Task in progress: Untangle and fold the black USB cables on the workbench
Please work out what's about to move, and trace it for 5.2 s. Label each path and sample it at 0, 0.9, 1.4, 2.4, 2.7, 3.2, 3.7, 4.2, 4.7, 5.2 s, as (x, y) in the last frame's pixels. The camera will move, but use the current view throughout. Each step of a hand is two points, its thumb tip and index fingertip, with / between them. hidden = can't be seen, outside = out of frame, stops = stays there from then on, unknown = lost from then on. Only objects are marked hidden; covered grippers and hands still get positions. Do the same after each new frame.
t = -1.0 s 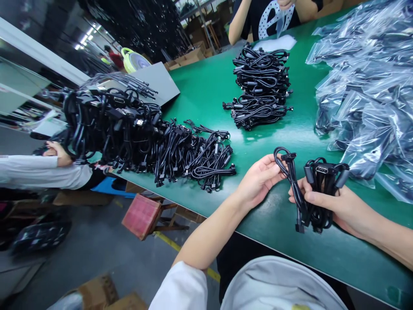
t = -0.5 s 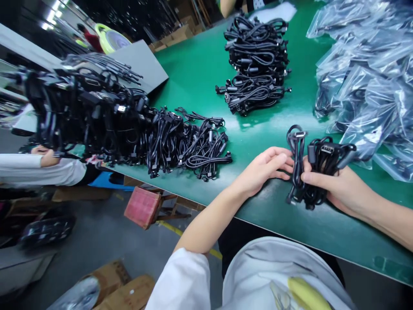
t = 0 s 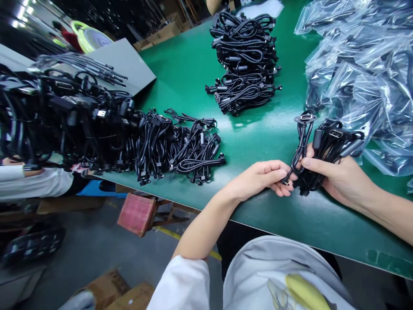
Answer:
single black USB cable: (301, 147) (277, 153) (237, 142) (207, 113) outside outside hidden (202, 48) (272, 150) (269, 151)
bunch of folded black cables: (326, 155) (313, 163) (285, 123) (246, 92) stops
left hand: (296, 171)/(292, 180) (278, 149)/(282, 151) (232, 131)/(246, 129) (214, 112)/(216, 104) unknown
right hand: (301, 160)/(307, 158) (296, 160)/(291, 159) (268, 127)/(276, 125) (261, 124)/(255, 114) (265, 144)/(257, 139) (264, 148)/(254, 145) (258, 146)/(256, 144) (261, 132)/(260, 130) (289, 120)/(275, 114) (280, 130)/(273, 116)

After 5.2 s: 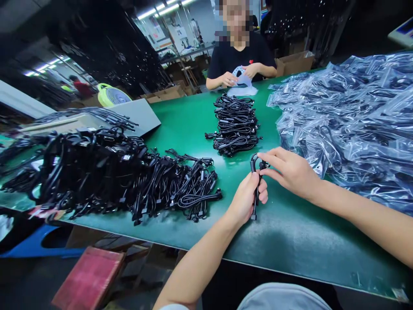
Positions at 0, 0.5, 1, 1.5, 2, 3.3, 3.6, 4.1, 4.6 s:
single black USB cable: (257, 184) (258, 182) (258, 185) (278, 166) (278, 176) (272, 184) (253, 169) (254, 165) (248, 166)
left hand: (260, 169)/(264, 177) (262, 171)/(268, 179) (262, 171)/(265, 184) (273, 184)/(280, 197) (278, 192)/(275, 192) (264, 182)/(276, 188) (253, 172)/(263, 177) (256, 176)/(257, 174) (248, 169)/(256, 170)
right hand: (263, 169)/(258, 160) (264, 165)/(259, 162) (261, 170)/(262, 165) (290, 136)/(286, 138) (283, 151)/(276, 151) (276, 151)/(272, 155) (269, 165)/(257, 161) (264, 171)/(266, 174) (260, 179)/(262, 181)

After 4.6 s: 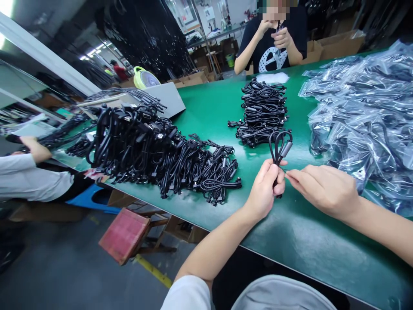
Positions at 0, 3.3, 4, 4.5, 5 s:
single black USB cable: (277, 160) (284, 196) (263, 195) (242, 185) (287, 197)
thin black twist tie: (284, 173) (307, 185) stops
left hand: (279, 163)/(286, 165) (285, 212)/(283, 219) (230, 198)/(247, 173) (225, 183)/(235, 181) (287, 205)/(291, 205)

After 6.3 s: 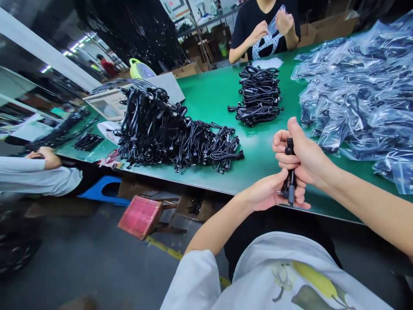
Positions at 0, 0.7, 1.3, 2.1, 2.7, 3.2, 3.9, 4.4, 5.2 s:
single black USB cable: (290, 175) (295, 160) (264, 135) (248, 130) (256, 131) (265, 137) (260, 133) (268, 143) (265, 155)
thin black twist tie: hidden hidden (287, 134) (285, 131) (285, 137) (268, 135) (262, 135) hidden hidden
left hand: (289, 171)/(302, 189) (295, 163)/(302, 176) (267, 131)/(267, 144) (250, 129)/(255, 134) (258, 126)/(259, 136) (267, 130)/(271, 133) (260, 133)/(264, 137) (269, 134)/(275, 146) (274, 146)/(276, 152)
right hand: (290, 111)/(279, 144) (297, 100)/(295, 140) (289, 139)/(293, 141) (256, 144)/(257, 142) (283, 137)/(289, 138) (265, 130)/(268, 139) (268, 139)/(266, 143) (276, 139)/(274, 144) (276, 148)/(273, 152)

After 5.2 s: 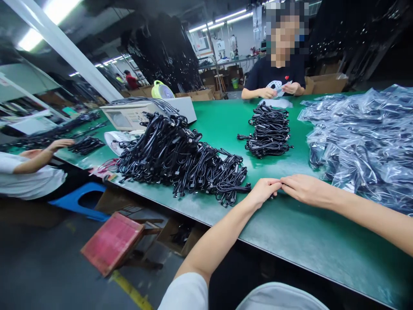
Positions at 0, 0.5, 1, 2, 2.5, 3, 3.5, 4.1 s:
single black USB cable: (274, 193) (274, 197) (280, 188) (281, 186) (279, 181) (281, 179) (288, 186) (299, 182)
left hand: (285, 185)/(285, 191) (283, 192)/(281, 195) (286, 191)/(286, 192) (279, 177)/(292, 185) (285, 181)/(293, 176) (294, 186)/(286, 187) (288, 195)/(291, 194) (298, 192)/(304, 191)
right hand: (288, 188)/(282, 191) (283, 190)/(287, 194) (286, 183)/(289, 188) (288, 176)/(291, 185) (284, 184)/(287, 193) (292, 169)/(286, 173) (285, 172)/(292, 183) (302, 153)/(311, 165)

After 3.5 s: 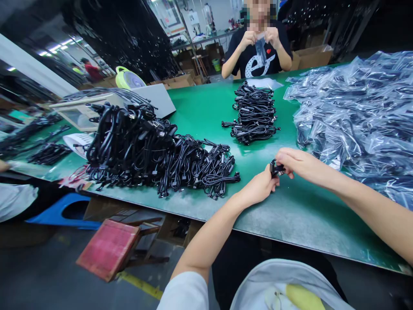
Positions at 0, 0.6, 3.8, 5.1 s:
single black USB cable: (276, 170) (286, 164) (305, 211) (292, 174)
left hand: (277, 179)/(280, 177) (286, 175)/(292, 173) (303, 206)/(300, 221) (286, 183)/(282, 189)
right hand: (271, 156)/(279, 167) (287, 133)/(297, 145) (310, 219)/(300, 210) (303, 165)/(299, 155)

